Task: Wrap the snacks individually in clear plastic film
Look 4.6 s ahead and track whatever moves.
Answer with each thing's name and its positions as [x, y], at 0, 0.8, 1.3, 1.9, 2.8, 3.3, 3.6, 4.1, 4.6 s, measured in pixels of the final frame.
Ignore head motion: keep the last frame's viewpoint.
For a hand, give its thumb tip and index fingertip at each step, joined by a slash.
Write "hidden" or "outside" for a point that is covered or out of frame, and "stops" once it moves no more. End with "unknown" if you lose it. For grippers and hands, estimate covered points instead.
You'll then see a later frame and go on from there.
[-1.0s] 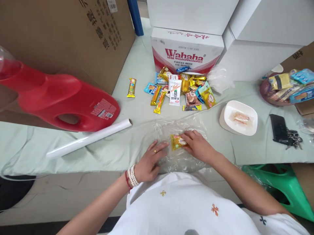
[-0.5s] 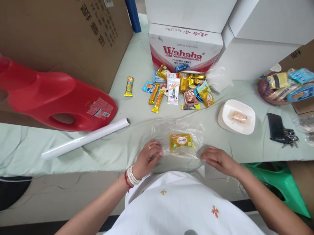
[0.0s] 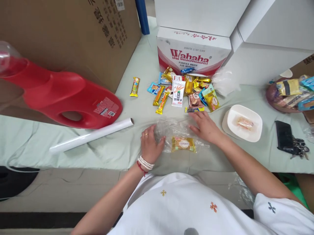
yellow snack packet: [183, 144] [177, 142] [187, 141] [196, 135] [236, 127] stops
clear plastic film sheet: [181, 136] [179, 143] [187, 141] [195, 135] [236, 127] stops
film-covered bowl of snacks: [290, 95] [290, 95] [290, 95] [290, 95] [290, 95] [288, 90] [286, 85] [280, 74] [280, 74]
clear plastic film sheet: hidden hidden hidden hidden hidden hidden hidden [225, 82] [196, 118]
left hand: [163, 137]/[156, 125] [165, 140]/[168, 141] [181, 140]/[179, 132] [195, 131]/[192, 136] [176, 135]/[170, 134] [173, 134]/[166, 136] [173, 134]/[167, 136] [173, 137]/[168, 139] [182, 125]/[175, 123]
right hand: [190, 126]/[189, 116] [188, 153]/[179, 154] [196, 142]/[198, 136] [202, 144]/[199, 135] [264, 114]/[265, 113] unknown

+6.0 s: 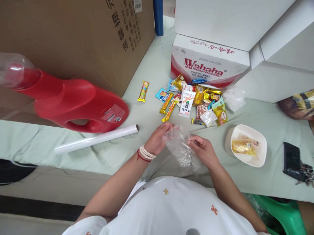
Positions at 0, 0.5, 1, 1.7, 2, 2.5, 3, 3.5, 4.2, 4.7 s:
clear plastic film sheet: [182, 148] [186, 141] [185, 144] [191, 146] [186, 149] [191, 154] [187, 154] [187, 154] [179, 152] [185, 147]
yellow snack packet: [199, 95] [199, 95] [199, 95] [199, 95] [199, 95] [199, 95] [198, 96] [215, 114] [181, 151] [181, 151]
left hand: [169, 121]/[172, 130] [173, 128]/[189, 135] [179, 137]/[169, 128] [180, 135]/[176, 137] [157, 130]/[152, 132] [177, 153]/[182, 150] [170, 148]/[173, 137] [172, 150]/[172, 134] [150, 173]/[162, 167] [162, 132]/[164, 126]
right hand: [187, 142]/[188, 141] [195, 135]/[197, 137] [198, 137]/[197, 135] [207, 138]/[208, 137] [211, 136]/[212, 138] [212, 139]/[213, 142] [198, 98]/[204, 97] [213, 119]/[216, 107] [196, 184]/[190, 178] [212, 146]/[210, 144]

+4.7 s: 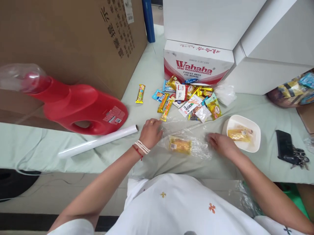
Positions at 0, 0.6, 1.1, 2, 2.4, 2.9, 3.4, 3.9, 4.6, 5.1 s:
clear plastic film sheet: [184, 141] [184, 141] [184, 143] [181, 144] [186, 145] [191, 148] [186, 136] [208, 130] [233, 124] [235, 123]
yellow snack packet: [181, 146] [182, 144] [179, 146] [178, 144] [187, 145] [188, 146] [188, 135] [209, 129] [234, 123] [236, 120]
clear plastic film sheet: [203, 114] [203, 114] [203, 114] [203, 114] [203, 114] [203, 114] [203, 114] [203, 114] [203, 114] [218, 122]
left hand: [161, 129]/[162, 124] [175, 146]/[178, 141] [172, 148]/[176, 149] [159, 145]/[159, 143] [180, 145]/[187, 145] [180, 145]/[177, 134] [190, 148]/[191, 148] [190, 150]/[189, 138] [175, 147]/[174, 142] [175, 147]/[176, 148]
right hand: [209, 138]/[207, 137] [184, 129]/[181, 131] [183, 157]/[181, 159] [185, 155]/[177, 150] [195, 148]/[193, 136] [210, 156]/[204, 152] [194, 145]/[188, 142] unknown

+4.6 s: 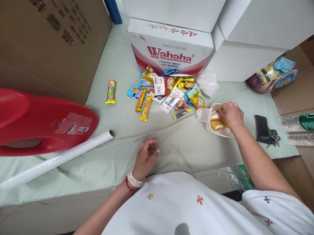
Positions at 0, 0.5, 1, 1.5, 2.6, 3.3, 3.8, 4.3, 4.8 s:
clear plastic film sheet: [203, 116] [202, 116] [170, 136] [164, 135] [172, 139] [177, 141] [171, 147] [181, 142] [177, 138]
left hand: [159, 149]/[157, 144] [158, 150]/[160, 151] [163, 135]/[162, 138] [160, 140]/[161, 140] [150, 129]/[148, 129] [163, 131]/[163, 137] [158, 134]/[158, 139] [186, 149]/[182, 148] [149, 132]/[149, 137]
right hand: [220, 110]/[222, 110] [202, 114]/[201, 116] [179, 133]/[173, 133] [167, 143]/[166, 141] [188, 138]/[190, 141] [189, 148]/[190, 151] [179, 143]/[180, 141] [180, 145]/[182, 141] [196, 140]/[198, 136]

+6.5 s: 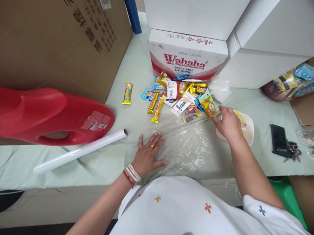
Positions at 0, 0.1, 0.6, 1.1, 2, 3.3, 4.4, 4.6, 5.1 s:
clear plastic film sheet: [186, 149] [186, 149] [186, 149] [184, 149] [178, 140] [174, 142] [187, 140] [215, 135] [241, 134]
yellow snack packet: [210, 107] [208, 103] [180, 138] [179, 142] [176, 143] [176, 141] [189, 142] [216, 135] [241, 134]
left hand: [166, 161]/[165, 138] [167, 162]/[164, 137] [163, 157]/[159, 134] [161, 178]/[169, 175] [157, 131]/[157, 135] [148, 133]/[148, 129] [189, 140]/[187, 142] [192, 144]/[189, 140] [176, 142]/[173, 139]
right hand: [210, 116]/[215, 109] [208, 113]/[214, 106] [188, 142]/[178, 134] [207, 163]/[202, 160] [198, 155]/[197, 157] [182, 150]/[175, 149] [185, 153]/[185, 138] [227, 141]/[223, 136] [249, 127]/[244, 123]

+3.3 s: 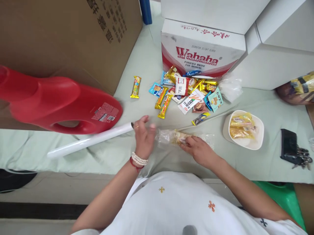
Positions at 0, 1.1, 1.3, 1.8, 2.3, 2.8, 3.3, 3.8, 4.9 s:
clear plastic film sheet: [179, 138] [194, 138] [223, 135] [249, 136] [254, 139] stops
yellow snack packet: [182, 138] [196, 140] [225, 135] [250, 136] [254, 139] stops
clear plastic film sheet: hidden hidden hidden hidden [232, 89] [231, 95] [197, 128] [183, 127] [176, 137]
left hand: [155, 128]/[155, 123] [196, 138]/[194, 140] [200, 142]/[197, 137] [183, 138]/[179, 136] [169, 141]/[165, 140] [166, 148]/[163, 146] [193, 133]/[190, 135] [176, 130]/[173, 133] [187, 146]/[183, 148]
right hand: [188, 147]/[180, 145] [191, 150]/[192, 135] [235, 142]/[232, 136] [259, 129]/[253, 125] [264, 104]/[260, 100] [234, 104]/[239, 107] [204, 134]/[202, 135] [192, 131]/[194, 134] [186, 148]/[184, 142]

